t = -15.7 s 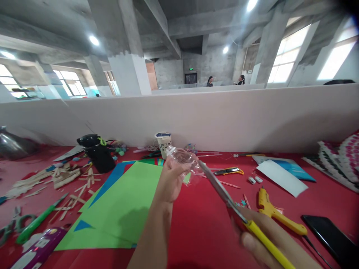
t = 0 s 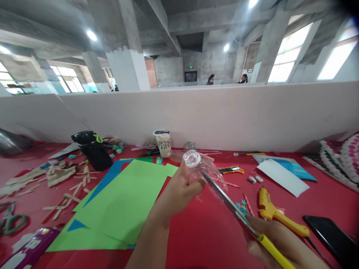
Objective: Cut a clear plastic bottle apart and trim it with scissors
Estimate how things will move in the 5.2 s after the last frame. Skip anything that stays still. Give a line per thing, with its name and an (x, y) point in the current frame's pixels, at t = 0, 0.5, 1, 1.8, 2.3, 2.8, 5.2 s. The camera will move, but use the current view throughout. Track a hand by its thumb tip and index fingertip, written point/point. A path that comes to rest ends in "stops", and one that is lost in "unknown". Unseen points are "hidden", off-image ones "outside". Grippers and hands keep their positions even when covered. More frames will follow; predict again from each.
clear plastic bottle top section: (203, 173) (197, 165) (217, 180) (245, 182) (244, 185) (244, 184) (192, 158)
scissors with yellow and red handles: hidden hidden (269, 179) (287, 176) (289, 180) (291, 181) hidden
left hand: (203, 178)/(207, 160) (201, 168)/(204, 155) (210, 178)/(218, 158) unknown

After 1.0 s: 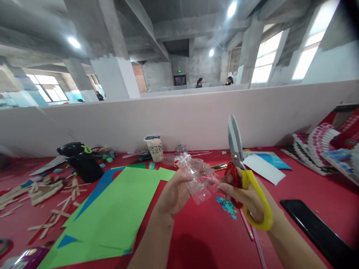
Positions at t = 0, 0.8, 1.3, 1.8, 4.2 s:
clear plastic bottle top section: (200, 177) (224, 177) (223, 180) (223, 179) (178, 160)
scissors with yellow and red handles: (242, 172) (255, 167) (256, 171) (257, 171) hidden
right hand: (218, 183)/(229, 185) (241, 177)/(247, 179) (239, 182)/(247, 184) (240, 182)/(247, 183) unknown

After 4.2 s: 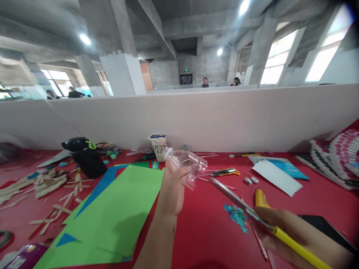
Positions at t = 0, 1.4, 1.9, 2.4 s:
clear plastic bottle top section: (187, 164) (223, 182) (220, 179) (182, 165)
scissors with yellow and red handles: hidden (260, 209) (261, 211) (244, 215)
left hand: (191, 167)/(181, 148) (227, 185)/(224, 173) (227, 178)/(221, 171) (182, 156)/(183, 154)

